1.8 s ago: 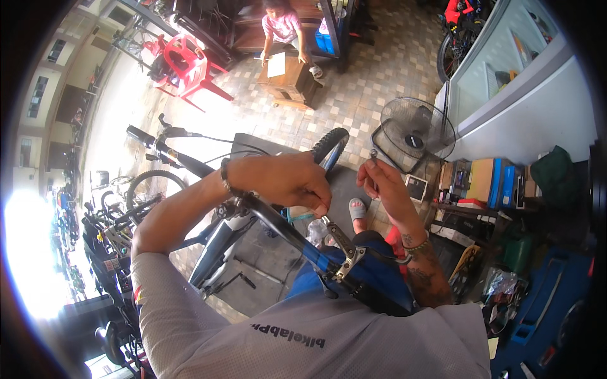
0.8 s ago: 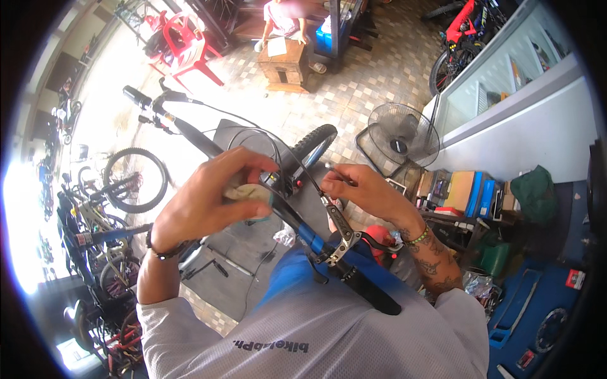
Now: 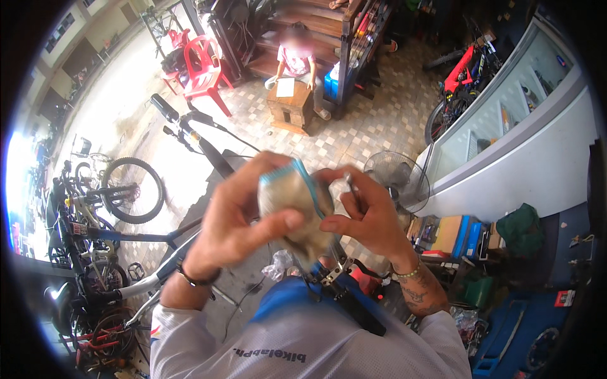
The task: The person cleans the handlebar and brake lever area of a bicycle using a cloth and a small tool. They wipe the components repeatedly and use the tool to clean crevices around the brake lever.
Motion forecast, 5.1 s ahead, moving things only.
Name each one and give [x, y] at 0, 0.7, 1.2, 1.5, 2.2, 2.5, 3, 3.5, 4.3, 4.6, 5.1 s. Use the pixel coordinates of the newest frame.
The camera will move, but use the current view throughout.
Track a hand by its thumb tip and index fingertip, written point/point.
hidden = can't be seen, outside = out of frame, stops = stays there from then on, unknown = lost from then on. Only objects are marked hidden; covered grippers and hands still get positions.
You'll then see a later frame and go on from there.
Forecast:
beige cloth with blue trim: [295, 210] [329, 251] [346, 301] [239, 160] [316, 226] [316, 226] [309, 230] [314, 227] [309, 224] [316, 228] [303, 227]
small metal wrench: [354, 189] [388, 221] [399, 269] [419, 214] [429, 247] [426, 245] [426, 243] [426, 241] [426, 239] [424, 243] [423, 245]
left hand: [300, 217]/[299, 179] [315, 266]/[336, 236] [312, 292]/[331, 269] [242, 143]/[249, 123] [309, 223]/[321, 221] [310, 223]/[319, 222] [312, 221]/[314, 218] [318, 223]/[321, 224] [320, 220]/[318, 220] [318, 224]/[317, 222] [313, 222]/[309, 222]
right hand: [321, 215]/[324, 200] [356, 216]/[351, 210] [401, 285]/[384, 259] [396, 220]/[404, 206] [416, 245]/[416, 241] [410, 244]/[412, 241] stops

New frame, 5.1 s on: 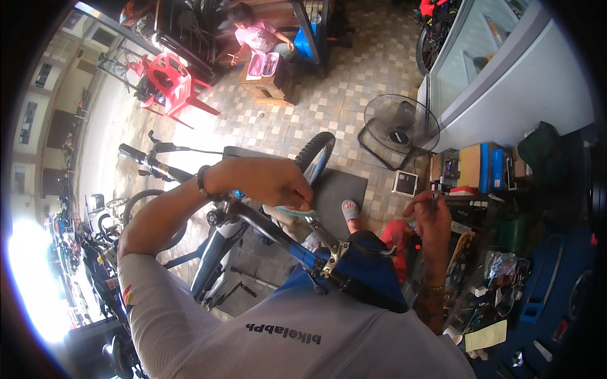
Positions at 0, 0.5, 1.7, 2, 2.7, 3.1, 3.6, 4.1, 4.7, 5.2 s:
beige cloth with blue trim: [292, 218] [290, 211] [294, 217] [293, 212] [291, 209] [289, 207] [317, 208] [292, 213] [285, 194] [292, 196]
small metal wrench: [434, 200] [432, 193] [440, 202] [438, 200] [396, 274] [398, 274] [391, 272] [396, 276] [398, 283] [405, 282]
left hand: [300, 211]/[299, 210] [296, 204]/[298, 202] [300, 213]/[300, 209] [300, 207]/[298, 204] [297, 202]/[296, 201] [296, 202]/[296, 200] [302, 209]/[314, 200] [304, 205]/[299, 204] [284, 179]/[285, 177] [288, 181]/[289, 176]
right hand: [417, 205]/[416, 200] [414, 205]/[414, 199] [424, 207]/[423, 201] [423, 207]/[422, 202] [380, 304]/[384, 284] [376, 299]/[382, 283] [372, 301]/[377, 281] [375, 303]/[381, 288] [377, 312]/[383, 296] [381, 312]/[387, 295]

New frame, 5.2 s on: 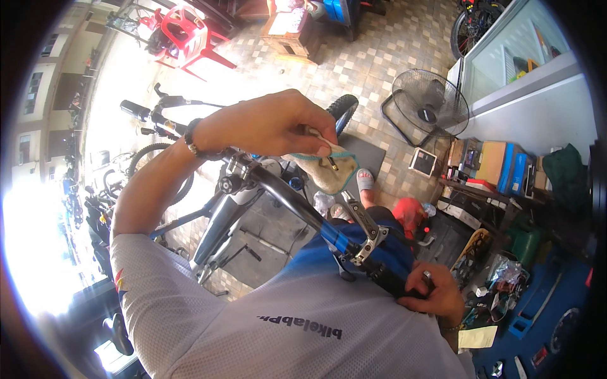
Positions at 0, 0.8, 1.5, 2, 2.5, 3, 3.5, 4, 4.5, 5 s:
beige cloth with blue trim: [327, 171] [336, 194] [335, 128] [334, 115] [321, 142] [333, 148] [340, 145] [342, 146] [343, 143] [346, 150]
small metal wrench: [427, 278] [406, 175] [386, 131] [348, 151] [355, 150] [363, 152] [371, 152] [365, 153] [367, 156] [368, 157]
left hand: [326, 153]/[326, 146] [336, 182]/[340, 172] [331, 103]/[333, 108] [321, 90]/[326, 93] [322, 137]/[322, 122] [325, 160]/[331, 149] [328, 161]/[332, 151] [327, 160]/[332, 150] [328, 160]/[334, 152] [329, 162]/[336, 154]
right hand: [398, 305]/[407, 289] [390, 184]/[385, 188] [354, 139]/[361, 143] [337, 160]/[336, 174] [343, 168]/[351, 173] [352, 154]/[348, 175] [363, 164]/[365, 174] [353, 167]/[358, 176] [356, 171]/[361, 181] [356, 172]/[356, 177]

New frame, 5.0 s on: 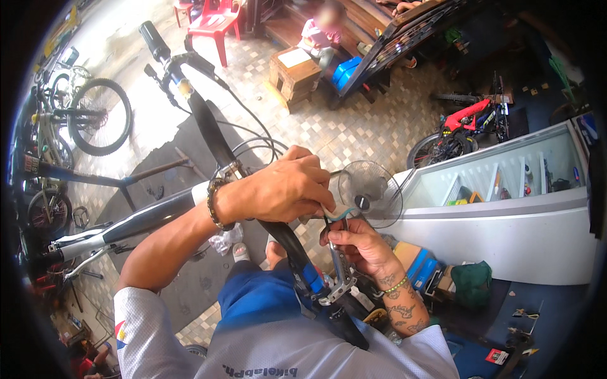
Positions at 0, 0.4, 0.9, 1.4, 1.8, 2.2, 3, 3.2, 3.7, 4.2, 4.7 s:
beige cloth with blue trim: [337, 212] [335, 210] [334, 210] [340, 201] [337, 225] [305, 233] [324, 243] [331, 243] [324, 222] [298, 232] [332, 212]
small metal wrench: [344, 225] [344, 223] [347, 222] [370, 204] [368, 218] [388, 251] [384, 265] [382, 266] [370, 249] [382, 268] [407, 338]
left hand: [316, 215]/[326, 211] [317, 216]/[325, 211] [313, 214]/[328, 210] [324, 203]/[336, 196] [325, 231]/[329, 225] [316, 234]/[318, 230] [319, 239]/[316, 232] [321, 239]/[321, 231] [314, 231]/[328, 224] [309, 236]/[317, 229] [302, 249]/[310, 245]
right hand: [331, 232]/[325, 236] [326, 233]/[328, 232] [333, 229]/[326, 232] [340, 210]/[348, 191] [345, 232]/[346, 214] [368, 253]/[369, 242] [369, 260]/[369, 254] [367, 261]/[366, 254] [353, 246]/[350, 238] [366, 264]/[366, 255] [376, 333]/[388, 319]

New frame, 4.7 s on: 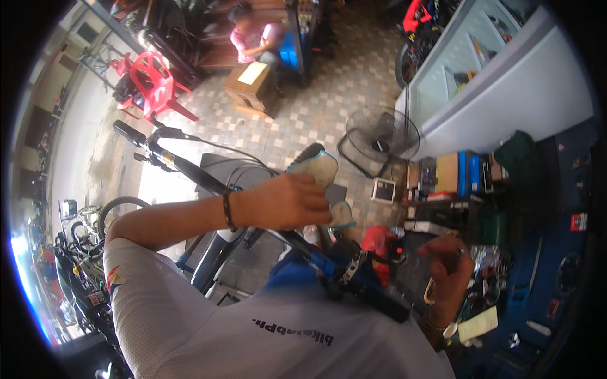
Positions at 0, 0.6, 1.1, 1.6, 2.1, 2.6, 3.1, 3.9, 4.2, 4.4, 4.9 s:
beige cloth with blue trim: [321, 180] [320, 232] [324, 227] [335, 215] [325, 211] [318, 212] [310, 213] [328, 224] [341, 206] [311, 227] [321, 192]
small metal wrench: [459, 254] [425, 264] hidden hidden hidden hidden hidden [437, 228] [433, 224] [436, 218] [394, 202]
left hand: [316, 224]/[320, 217] [315, 230]/[318, 222] [321, 224]/[320, 220] [319, 222]/[320, 216] [336, 216]/[336, 208] [341, 214]/[340, 207] [322, 189]/[324, 185] [326, 223]/[324, 214] [322, 221]/[318, 210] [326, 222]/[322, 213] [307, 195]/[305, 190]
right hand: [424, 263]/[431, 244] [397, 264]/[403, 255] [409, 255]/[413, 248] [409, 244]/[412, 236] [415, 232]/[418, 221] [420, 224]/[419, 215] [417, 229]/[420, 219] [416, 232]/[414, 224] [413, 228]/[412, 220] [421, 219]/[414, 218] [398, 172]/[389, 189]

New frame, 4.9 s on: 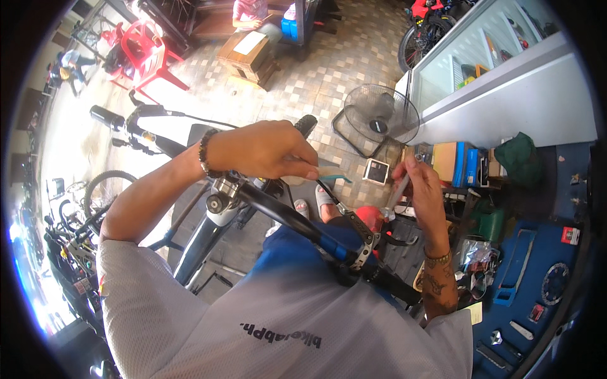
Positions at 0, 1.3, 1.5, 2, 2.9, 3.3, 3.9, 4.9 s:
beige cloth with blue trim: [324, 173] [318, 167] [323, 163] [326, 165] [324, 166] [325, 163] [324, 162] [322, 158]
small metal wrench: [399, 189] [322, 246] [390, 156] [351, 187] [353, 230] [356, 177] [343, 193] [349, 182]
right hand: [408, 159]/[395, 175] [329, 236]/[332, 221] [391, 154]/[377, 162] [358, 176]/[345, 186] [341, 225]/[336, 210] [373, 159]/[360, 169] [347, 178]/[336, 189] [360, 168]/[345, 176]

